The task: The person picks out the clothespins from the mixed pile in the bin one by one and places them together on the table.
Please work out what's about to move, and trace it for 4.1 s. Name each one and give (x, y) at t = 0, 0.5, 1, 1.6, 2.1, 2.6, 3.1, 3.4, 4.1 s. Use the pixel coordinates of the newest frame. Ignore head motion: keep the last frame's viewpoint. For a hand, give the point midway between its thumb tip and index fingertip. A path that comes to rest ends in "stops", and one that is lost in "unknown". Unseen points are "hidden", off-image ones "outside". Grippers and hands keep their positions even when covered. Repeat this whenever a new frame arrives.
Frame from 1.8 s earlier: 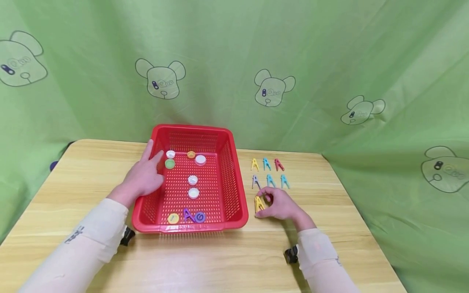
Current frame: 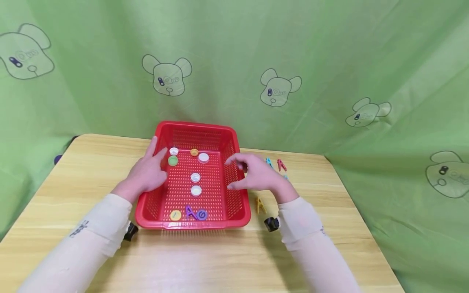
purple clothespin: (190, 212) (190, 212) (190, 212) (190, 212) (190, 212) (189, 211) (189, 211) (189, 209) (194, 195)
right hand: (238, 176) (218, 191) (206, 205) (204, 211) (202, 211) (202, 212) (203, 211) (202, 207) (209, 197)

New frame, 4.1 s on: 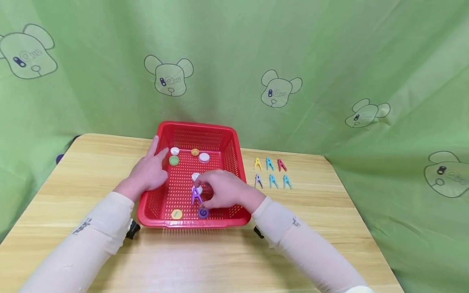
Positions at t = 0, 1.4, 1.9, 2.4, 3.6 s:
purple clothespin: (196, 195) (242, 179) (259, 180) (270, 188) (277, 201)
right hand: (210, 197) (256, 183) (272, 183) (282, 190) (288, 203)

